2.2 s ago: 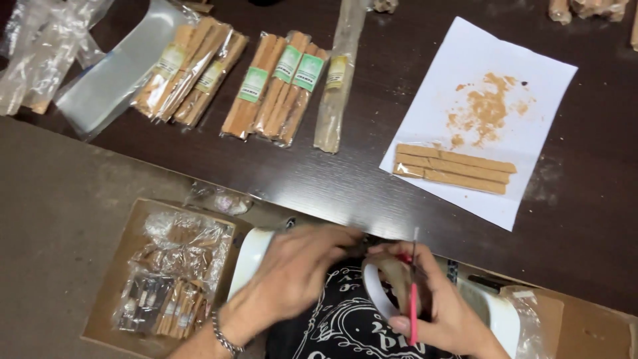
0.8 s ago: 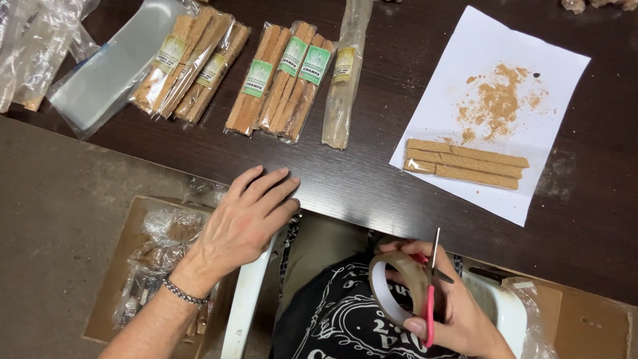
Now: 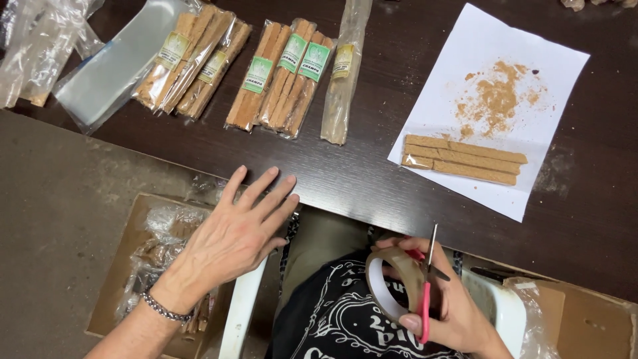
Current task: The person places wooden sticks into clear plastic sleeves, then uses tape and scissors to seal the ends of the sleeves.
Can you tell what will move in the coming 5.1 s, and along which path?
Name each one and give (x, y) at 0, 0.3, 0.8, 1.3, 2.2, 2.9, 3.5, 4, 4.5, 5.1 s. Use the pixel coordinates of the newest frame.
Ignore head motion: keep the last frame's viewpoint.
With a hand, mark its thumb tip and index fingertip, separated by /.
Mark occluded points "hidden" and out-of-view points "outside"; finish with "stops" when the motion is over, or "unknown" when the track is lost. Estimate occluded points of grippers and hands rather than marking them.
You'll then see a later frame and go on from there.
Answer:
roll of clear tape: (396, 286) (400, 271) (401, 276) (400, 297) (406, 294) (414, 303) (413, 299) (392, 281) (420, 282) (415, 284)
pink-handled scissors: (427, 281) (428, 279) (423, 284) (439, 291) (452, 298) (471, 293) (469, 295) (418, 288) (457, 277) (453, 277)
left hand: (287, 241)/(296, 197) (304, 249)/(297, 190) (405, 302)/(413, 237) (407, 286)/(415, 276) (414, 222)/(406, 236) (409, 238)/(421, 244) (417, 227)/(416, 238) (329, 245)/(338, 251) (320, 219)/(320, 218) (315, 222)/(322, 223)
right hand: (402, 316)/(395, 247) (392, 310)/(410, 241) (395, 314)/(409, 243) (407, 325)/(415, 257) (414, 335)/(425, 263) (496, 341)/(499, 315) (486, 328)/(501, 315) (395, 320)/(390, 247) (438, 312)/(417, 247) (434, 313)/(413, 249)

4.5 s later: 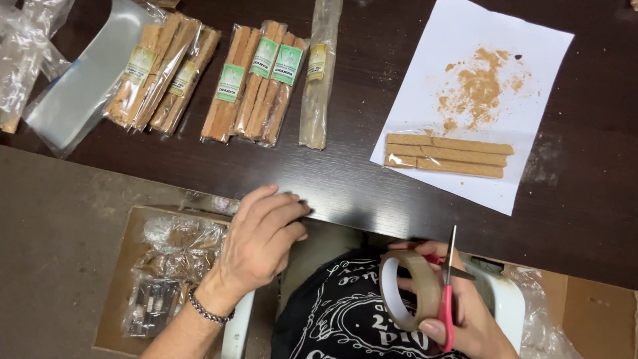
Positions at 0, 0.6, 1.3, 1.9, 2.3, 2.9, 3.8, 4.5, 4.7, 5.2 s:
roll of clear tape: (410, 290) (404, 292) (413, 287) (398, 285) (394, 293) (395, 307) (407, 314) (392, 303) (398, 298) (378, 295)
pink-handled scissors: (447, 282) (442, 283) (449, 292) (424, 293) (423, 293) (426, 305) (458, 294) (412, 293) (427, 285) (409, 282)
left hand: (304, 230)/(305, 229) (301, 233)/(308, 233) (323, 274)/(287, 274) (404, 317)/(397, 277) (399, 282)/(396, 280) (407, 229)/(395, 247) (417, 239)/(418, 250) (349, 262)/(376, 261) (243, 232)/(265, 229) (210, 205)/(212, 200)
right hand: (427, 323)/(406, 251) (422, 325)/(402, 254) (417, 330)/(426, 250) (388, 326)/(415, 258) (391, 334)/(409, 256) (395, 348)/(408, 269) (489, 344)/(486, 316) (394, 338)/(389, 253) (408, 336)/(393, 254) (386, 328)/(373, 261)

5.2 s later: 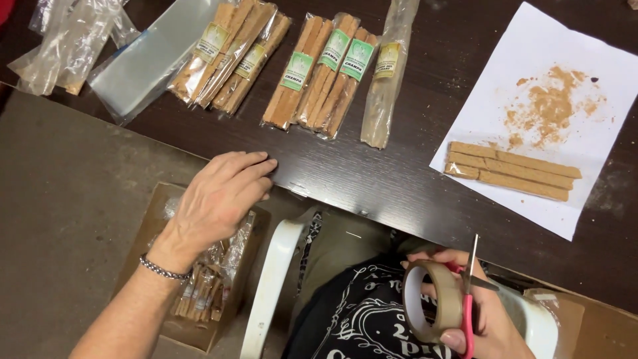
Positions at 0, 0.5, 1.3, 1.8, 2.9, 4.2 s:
roll of clear tape: (432, 301) (423, 298) (444, 278) (459, 285) (459, 311) (437, 297)
pink-handled scissors: (468, 292) (458, 289) (470, 286) (478, 294) (532, 333) (462, 307)
left hand: (265, 189)/(268, 183) (264, 190)/(271, 181) (305, 226)/(293, 166) (475, 286)/(463, 285) (474, 242)/(456, 258) (397, 262)/(406, 258)
right hand: (444, 335)/(424, 266) (435, 332)/(424, 257) (429, 321)/(458, 244) (439, 323)/(471, 250) outside/(517, 332) (440, 337)/(436, 256)

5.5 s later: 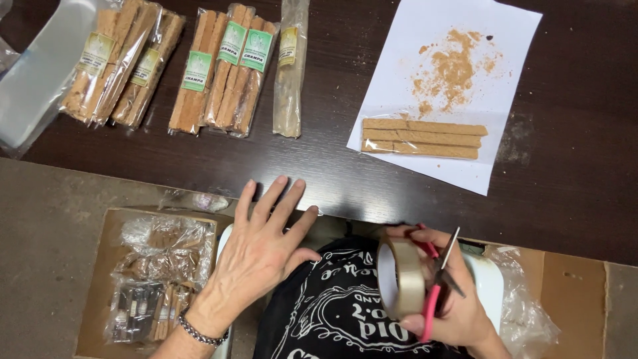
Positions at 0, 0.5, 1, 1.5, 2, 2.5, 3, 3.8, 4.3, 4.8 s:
roll of clear tape: (401, 278) (377, 267) (377, 285) (378, 292) (379, 297) (375, 297) (365, 300) (361, 292) (360, 294) (360, 298)
pink-handled scissors: (437, 278) (404, 271) (399, 281) (474, 270) (441, 282) (445, 285) (401, 258) (400, 242) (401, 244) (404, 258)
left hand: (324, 255)/(312, 211) (385, 283)/(377, 267) (357, 264)/(384, 272) (394, 217)/(374, 233) (403, 227)/(384, 237) (385, 223)/(376, 236) (354, 244)/(356, 252) (139, 192)/(151, 183) (136, 202)/(158, 182) (244, 265)/(225, 205)
right hand: (402, 323)/(412, 238) (369, 310)/(395, 239) (370, 315)/(389, 241) (443, 326)/(432, 255) (468, 336)/(466, 298) (469, 337)/(466, 288) (376, 301)/(381, 233) (373, 288)/(373, 227) (374, 291)/(372, 227) (367, 305)/(380, 229)

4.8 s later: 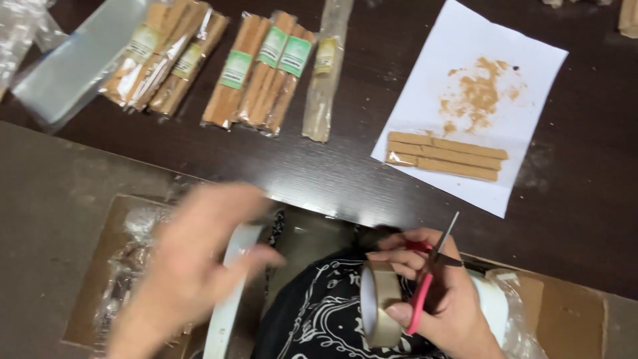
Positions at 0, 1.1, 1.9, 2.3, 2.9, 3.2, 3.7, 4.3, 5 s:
roll of clear tape: (381, 304) (402, 305) (414, 316) (403, 299) (471, 301) (468, 304) (458, 288) (422, 278) (417, 312)
pink-handled scissors: (428, 269) (454, 298) (465, 294) (431, 284) (519, 288) (516, 292) (509, 284) (459, 287) (444, 295)
left hand: (279, 258)/(265, 199) (412, 229)/(401, 246) (428, 235)/(416, 257) (368, 241)/(383, 254) (367, 236)/(363, 223) (368, 240)/(363, 225) (373, 270)/(369, 219) (432, 300)/(420, 275) (407, 282)/(413, 285)
right hand: (389, 311)/(404, 239) (417, 350)/(413, 259) (474, 331)/(484, 323) (414, 341)/(385, 253) (505, 342)/(455, 261) (502, 349)/(449, 264) (472, 337)/(453, 249) (416, 330)/(429, 246) (414, 339)/(407, 256)

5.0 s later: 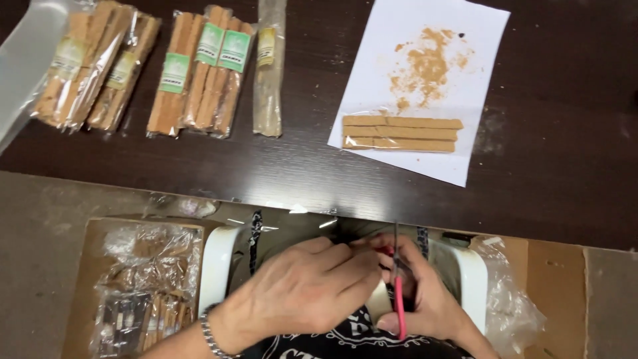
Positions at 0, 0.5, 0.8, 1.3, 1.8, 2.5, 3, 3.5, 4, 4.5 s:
roll of clear tape: (377, 297) (602, 189) (628, 157) stops
pink-handled scissors: (398, 277) (630, 179) outside (633, 151) (632, 146) (631, 134) stops
unlabeled clear sleeve of wooden sticks: (401, 134) (401, 134) (401, 134) (401, 134) (401, 134) (393, 134) stops
left hand: (362, 270)/(371, 271) (344, 265)/(362, 255) (351, 267)/(368, 257) (366, 270)/(380, 264) (353, 165)/(350, 170) (364, 117)/(355, 120) (371, 124)/(362, 126) (378, 139)/(370, 136) (370, 152)/(374, 145) (369, 156)/(373, 149)
right hand: (380, 323)/(371, 242) (567, 216)/(622, 159) outside outside (520, 138)/(525, 118) (405, 119)/(413, 121) (399, 143)/(402, 130) (394, 149)/(394, 138) (395, 148)/(393, 142) (396, 149)/(389, 144)

